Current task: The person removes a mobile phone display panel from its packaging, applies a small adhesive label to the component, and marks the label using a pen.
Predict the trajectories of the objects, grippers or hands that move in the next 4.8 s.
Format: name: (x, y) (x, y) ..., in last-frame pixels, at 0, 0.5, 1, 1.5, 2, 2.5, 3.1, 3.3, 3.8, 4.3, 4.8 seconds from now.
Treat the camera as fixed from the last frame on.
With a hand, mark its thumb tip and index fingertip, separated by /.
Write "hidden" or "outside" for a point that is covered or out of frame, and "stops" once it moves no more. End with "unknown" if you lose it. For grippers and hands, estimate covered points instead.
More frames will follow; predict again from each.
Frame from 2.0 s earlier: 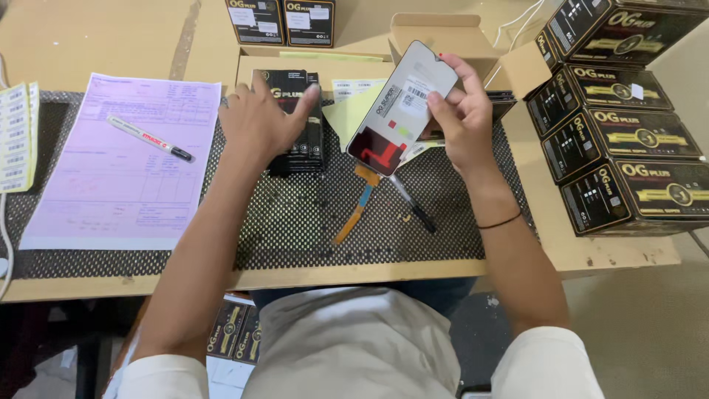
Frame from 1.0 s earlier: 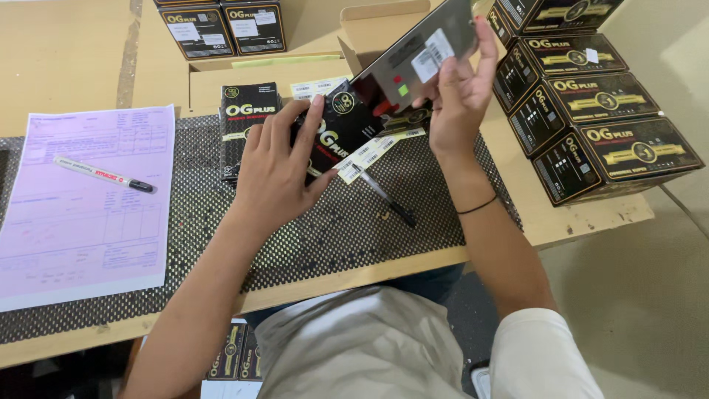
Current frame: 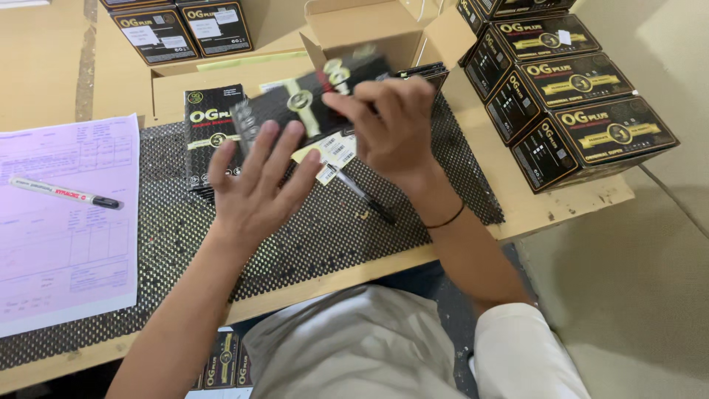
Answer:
black OG Plus sleeve: (310, 104) (386, 73) (383, 61) (391, 74) (479, 2) (353, 24) (372, 82) hidden hidden hidden hidden
black OG Plus sleeve: (217, 135) (217, 135) (217, 135) (217, 135) (217, 135) (217, 135) (218, 139) (186, 130) (286, 174) (298, 252) (257, 239)
left hand: (313, 162)/(315, 152) (225, 123)/(191, 111) (230, 131)/(192, 122) (232, 130)/(195, 125) (235, 130)/(199, 126) (233, 134)/(196, 124) (226, 137)/(188, 140) (192, 136)/(155, 108) (327, 242)/(242, 138) (274, 276)/(302, 220) (301, 286)/(305, 226)
right hand: (352, 110)/(332, 98) (427, 75)/(414, 67) (428, 55)/(413, 41) (436, 81)/(420, 64) outside (352, 32)/(348, 11) (365, 59)/(357, 61) (359, 81)/(354, 78) (336, 142)/(339, 138) (342, 242)/(331, 237) (444, 173)/(443, 196)

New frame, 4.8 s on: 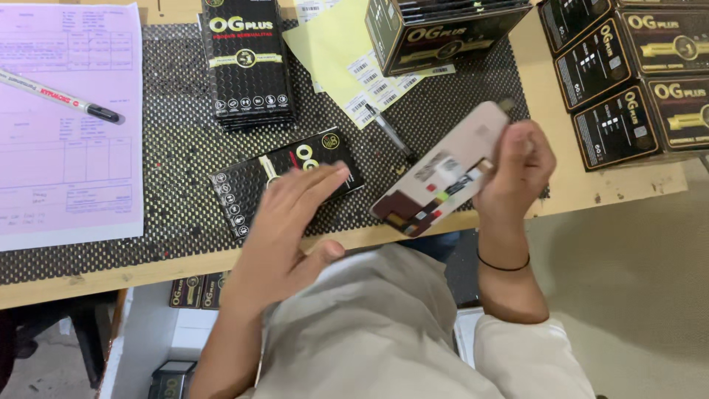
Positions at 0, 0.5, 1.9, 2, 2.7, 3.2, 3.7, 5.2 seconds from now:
phone display panel with orange flex cable: (441, 170) (314, 136) (318, 143) (331, 142) (365, 121) (354, 125) (358, 116) (394, 88)
left hand: (342, 246)/(348, 174) (308, 190)/(307, 159) (354, 223)/(313, 166) (364, 225)/(325, 164) (368, 217)/(397, 229) (373, 225)/(383, 235) (389, 216)/(391, 215) (406, 304)/(406, 288)
right hand: (518, 133)/(504, 159) (334, 148)/(349, 60) (359, 183)/(333, 140) (352, 177)/(347, 176) (373, 162)/(380, 171) (369, 167)/(368, 172) (368, 154)/(375, 167) (397, 108)/(389, 113)

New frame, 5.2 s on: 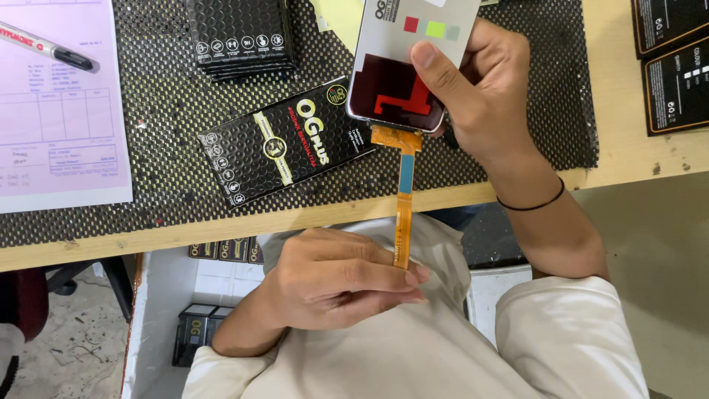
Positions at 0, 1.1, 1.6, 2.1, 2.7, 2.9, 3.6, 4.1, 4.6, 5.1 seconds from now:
phone display panel with orange flex cable: (414, 17) (359, 137) (308, 108) (358, 110) (350, 96) (355, 102) (350, 134) (335, 127) (329, 121) (375, 145)
clear OG Plus protective film: hidden hidden (310, 109) (358, 110) (410, 198) (422, 203) (377, 241) (372, 233) (366, 216) (381, 138)
left hand: (414, 298)/(415, 281) (401, 202)/(395, 168) (250, 183)/(240, 159) (356, 186)/(321, 149) (345, 195)/(311, 153) (351, 204)/(293, 137) (336, 226)/(283, 155) (330, 215)/(269, 149) (332, 215)/(264, 145) (338, 193)/(329, 130)
right hand: (417, 47)/(407, 54) (371, 124)/(395, 172) (388, 75)/(379, 32) (397, 64)/(400, 71) (497, 191)/(504, 181) (500, 165)/(504, 166) (444, 217)/(443, 217) (441, 212)/(436, 210) (439, 195)/(435, 190) (459, 80)/(464, 90)

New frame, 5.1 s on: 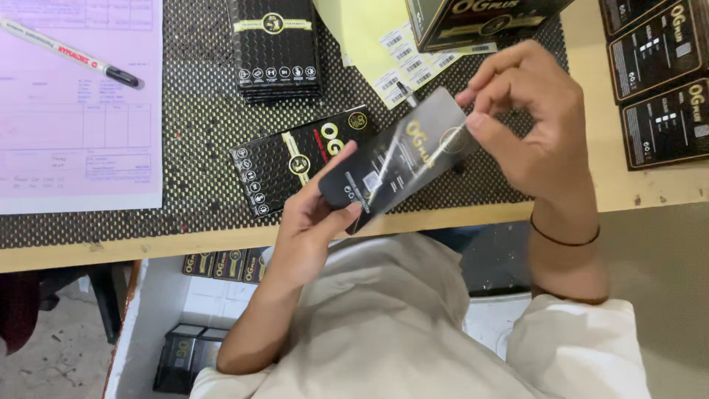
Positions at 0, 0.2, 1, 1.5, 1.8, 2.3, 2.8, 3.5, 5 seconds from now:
phone display panel with orange flex cable: (393, 164) (394, 186) (343, 213) (359, 182) (364, 152) (365, 143) (379, 153) (368, 150) (380, 170)
clear OG Plus protective film: (401, 157) (409, 156) (330, 197) (362, 188) (389, 187) (407, 219) (401, 166) (368, 150) (380, 170)
left hand: (359, 205)/(352, 149) (343, 202)/(364, 169) (255, 180)/(293, 164) (293, 191)/(312, 161) (318, 205)/(322, 158) (340, 220)/(316, 156) (358, 221)/(344, 164) (337, 203)/(330, 159) (336, 213)/(330, 174)
right hand: (472, 111)/(475, 120) (469, 97)/(466, 109) (431, 154)/(436, 156) (447, 141)/(451, 145) (475, 174)/(476, 178) (495, 186)/(494, 187) (484, 133)/(488, 137) (363, 217)/(343, 209) (399, 205)/(400, 176)

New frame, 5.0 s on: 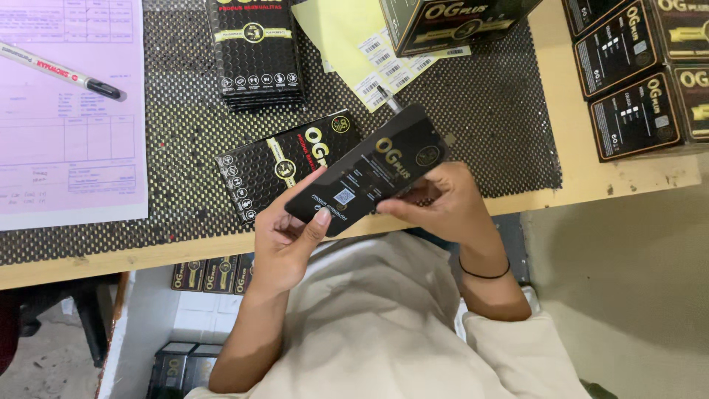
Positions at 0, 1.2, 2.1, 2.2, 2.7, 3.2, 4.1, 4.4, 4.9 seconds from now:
phone display panel with orange flex cable: (367, 172) (372, 176) (383, 148) (386, 143) (375, 136) (365, 140) (396, 89) (396, 92) (382, 91)
left hand: (325, 216)/(318, 178) (358, 240)/(370, 205) (376, 254)/(383, 231) (380, 254)/(389, 239) (359, 240)/(385, 240) (378, 251)/(381, 239) (388, 289)/(398, 282) (404, 319)/(408, 306) (400, 337)/(387, 296)
right hand: (387, 205)/(386, 177) (386, 200)/(383, 192) (398, 172)/(391, 172) (405, 163)/(397, 167) (392, 148)/(386, 162) (388, 159)/(379, 164) (421, 73)/(444, 97) (419, 77)/(421, 100) (402, 87)/(398, 107)

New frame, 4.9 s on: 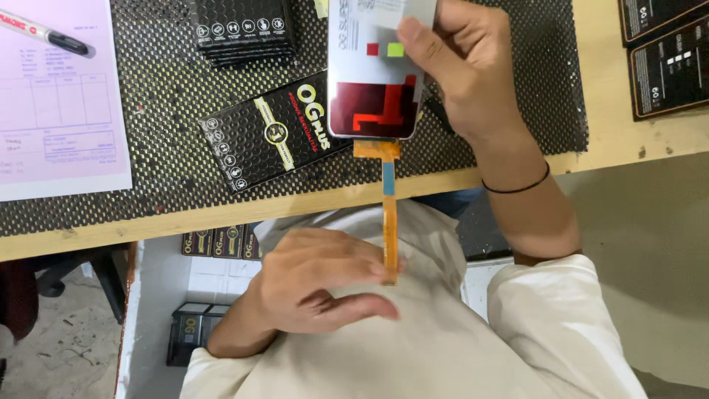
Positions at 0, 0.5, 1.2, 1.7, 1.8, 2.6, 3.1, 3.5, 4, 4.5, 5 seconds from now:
phone display panel with orange flex cable: (380, 31) (309, 122) (275, 115) (281, 120) (283, 121) (290, 125) (292, 126) (293, 127) (295, 127) (296, 127) (287, 125)
small white barcode label: hidden hidden hidden hidden hidden hidden hidden hidden (395, 6) (394, 7) (376, 92)
left hand: (397, 316)/(383, 274) (304, 156)/(297, 129) (262, 151)/(256, 126) (266, 156)/(264, 131) (267, 156)/(266, 132) (275, 160)/(270, 132) (277, 162)/(273, 132) (278, 162)/(274, 133) (279, 162)/(276, 132) (280, 162)/(277, 132) (295, 157)/(273, 132)
right hand: (404, 26)/(400, 52) (341, 157)/(336, 144) (413, 17)/(400, 3) (358, 35)/(386, 3) (365, 28)/(387, 7) (383, 16)/(386, 11) (390, 7)/(399, 22) (372, 25)/(400, 9) outside outside (386, 83)/(409, 91)

